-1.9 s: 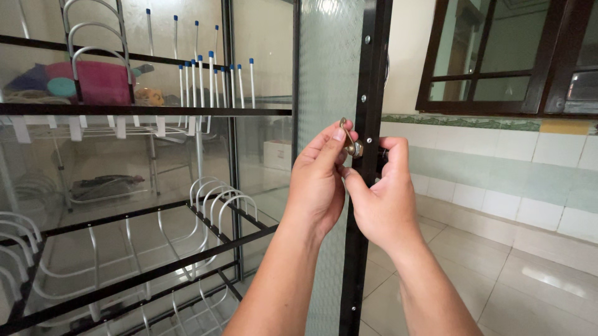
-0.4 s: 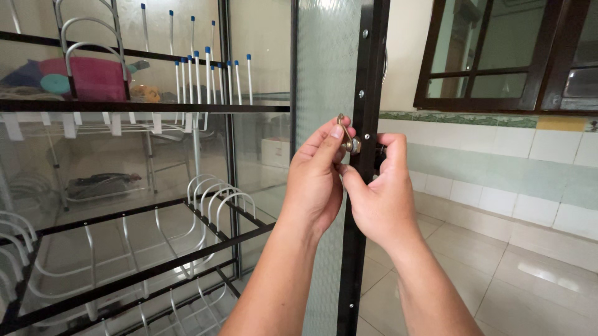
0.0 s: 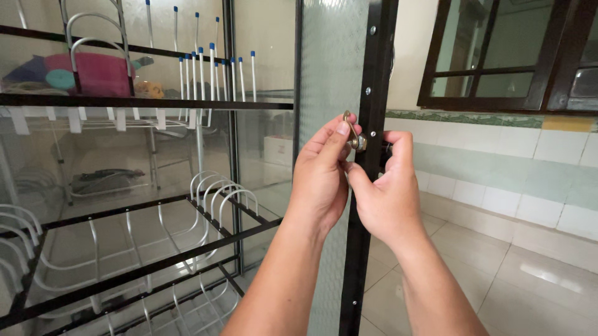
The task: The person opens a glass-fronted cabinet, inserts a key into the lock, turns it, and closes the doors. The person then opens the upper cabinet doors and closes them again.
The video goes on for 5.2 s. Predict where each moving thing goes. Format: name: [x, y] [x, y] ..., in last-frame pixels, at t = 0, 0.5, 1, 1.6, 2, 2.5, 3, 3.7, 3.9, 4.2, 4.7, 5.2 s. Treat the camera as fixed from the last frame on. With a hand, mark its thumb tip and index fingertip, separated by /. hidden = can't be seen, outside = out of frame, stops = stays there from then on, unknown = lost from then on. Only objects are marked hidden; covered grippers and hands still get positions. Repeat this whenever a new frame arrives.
brass lock latch hook: [354, 133] [356, 132] [356, 132] [356, 128] [356, 125] [356, 121] [352, 121] [345, 121] stops
left hand: [343, 126]/[352, 120] [344, 120]/[355, 118] [346, 116]/[356, 119] [368, 108]/[366, 125] [370, 108]/[366, 131] [365, 113]/[360, 132] [362, 115]/[360, 136] [356, 115]/[356, 135] [356, 115]/[355, 134] [356, 115]/[353, 135] stops
right hand: [351, 163]/[376, 140] [351, 161]/[377, 138] [351, 161]/[377, 140] [356, 163]/[384, 140] [356, 162]/[383, 140] [357, 163]/[380, 139] [357, 161]/[386, 131] [350, 165]/[380, 135] [350, 163]/[380, 135] [349, 165]/[378, 135] [346, 167]/[377, 140] [345, 170]/[376, 141]

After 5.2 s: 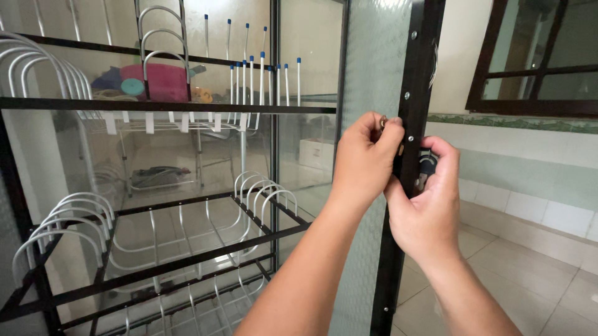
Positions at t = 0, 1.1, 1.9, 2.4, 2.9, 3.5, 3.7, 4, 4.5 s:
tall black-framed frosted glass door with lock: [377, 159] [367, 163] [296, 130] [276, 86] [296, 135] [306, 177] [311, 158] [316, 166] [333, 158]
bunch of black-headed keys: [427, 164] [391, 165] [273, 130] hidden hidden hidden hidden hidden hidden
brass lock latch hook: [384, 125] [352, 125] [248, 92] hidden hidden hidden hidden hidden hidden
left hand: [398, 120]/[392, 141] [363, 124]/[363, 135] [249, 93]/[261, 100] [229, 81]/[215, 60] [245, 216]/[238, 214] [248, 252]/[242, 254] [268, 255]/[264, 259] [310, 244]/[295, 240] [223, 184]/[195, 164]
right hand: [387, 173]/[420, 145] [355, 173]/[386, 140] [248, 149]/[265, 108] [230, 125]/[243, 94] [245, 232]/[253, 214] [263, 273]/[254, 257] [284, 274]/[275, 257] [309, 276]/[311, 245] [318, 243]/[341, 220]

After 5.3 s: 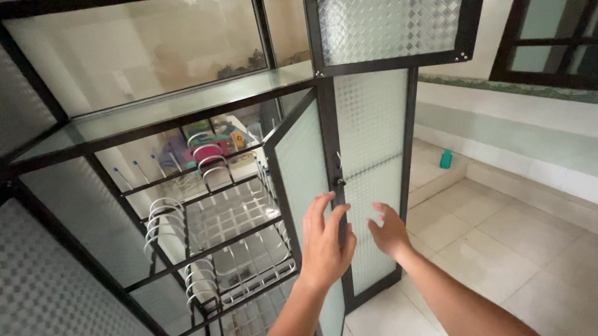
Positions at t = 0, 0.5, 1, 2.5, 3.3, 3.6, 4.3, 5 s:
tall black-framed frosted glass door with lock: [308, 210] [326, 191] [326, 191] [326, 191] [326, 191] [328, 201] [324, 195] [314, 191]
tall black-framed frosted glass door: [51, 285] [51, 285] [51, 285] [51, 285] outside [160, 294] [184, 242] [185, 236]
small black-framed frosted glass door with lock: [392, 30] [392, 30] [392, 30] [388, 13] [353, 51] [353, 51] hidden hidden
bunch of black-headed keys: hidden hidden hidden hidden [326, 276] [326, 276] [305, 277] [280, 266]
left hand: [345, 228]/[339, 204] [349, 186]/[334, 167] [352, 185]/[334, 167] [343, 130]/[328, 102] outside [153, 277]/[130, 270] [235, 214]/[214, 202] [258, 244]/[250, 234]
right hand: [369, 221]/[377, 204] [346, 181]/[346, 170] [343, 169]/[341, 163] [465, 73]/[442, 58] [324, 200]/[324, 190] [301, 218]/[308, 212] [300, 286]/[306, 287] [282, 259]/[280, 267]

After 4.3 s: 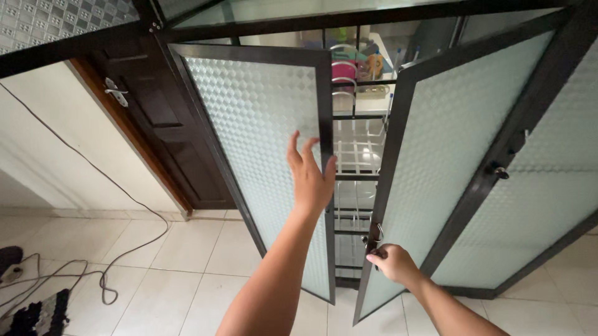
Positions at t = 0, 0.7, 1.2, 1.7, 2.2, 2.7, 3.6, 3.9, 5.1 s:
tall black-framed frosted glass door with lock: [448, 177] [437, 167] [433, 163] [430, 164] [433, 167] [432, 166] [416, 180] stops
tall black-framed frosted glass door: [273, 168] [279, 157] [280, 148] [278, 147] [277, 146] [282, 150] [278, 183] stops
small black-framed frosted glass door: [61, 23] [61, 23] [61, 23] [61, 23] [61, 23] [61, 23] [61, 23] [61, 23] outside
bunch of black-headed keys: [378, 252] [358, 227] [352, 209] [352, 216] [354, 213] [354, 209] [347, 210] stops
left hand: [332, 160]/[314, 138] [344, 197]/[340, 183] [349, 190]/[341, 191] [351, 188]/[339, 194] [351, 186]/[341, 193] [352, 188]/[340, 193] [355, 169]/[350, 138] [344, 153]/[331, 121] outside
right hand: [369, 257]/[375, 261] [362, 220]/[356, 227] [358, 206]/[353, 211] [355, 209]/[350, 214] [352, 208]/[351, 219] [354, 205]/[356, 220] [363, 175]/[376, 143] [366, 170]/[381, 134] unknown

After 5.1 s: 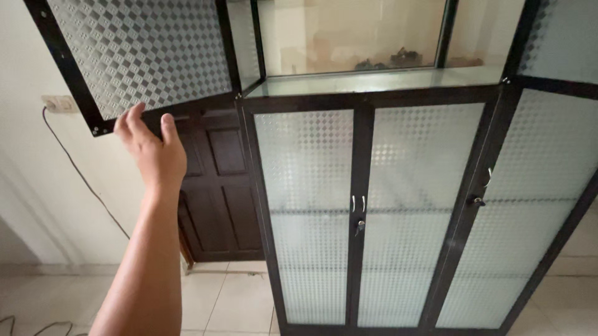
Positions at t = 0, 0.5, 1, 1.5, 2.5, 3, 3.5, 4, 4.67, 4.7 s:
small black-framed frosted glass door: [145, 51] [147, 49] [146, 46] [152, 48] [237, 35] stops
small black-framed frosted glass door with lock: [563, 42] [563, 42] [563, 42] outside outside outside outside outside stops
left hand: [167, 118]/[138, 103] [121, 109]/[69, 107] [110, 107]/[64, 105] [122, 111]/[109, 113] [282, 124]/[264, 79] [278, 124]/[260, 78] [278, 126]/[261, 80] [281, 127]/[263, 84] [286, 126]/[268, 83] [286, 126]/[268, 82]

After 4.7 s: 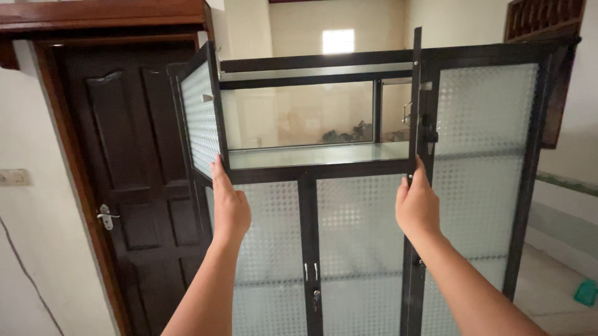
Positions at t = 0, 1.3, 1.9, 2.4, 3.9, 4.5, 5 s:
right hand: [405, 180]/[417, 154] [397, 182]/[411, 157] [395, 183]/[409, 159] [397, 184]/[410, 158] [390, 183]/[404, 159] stops

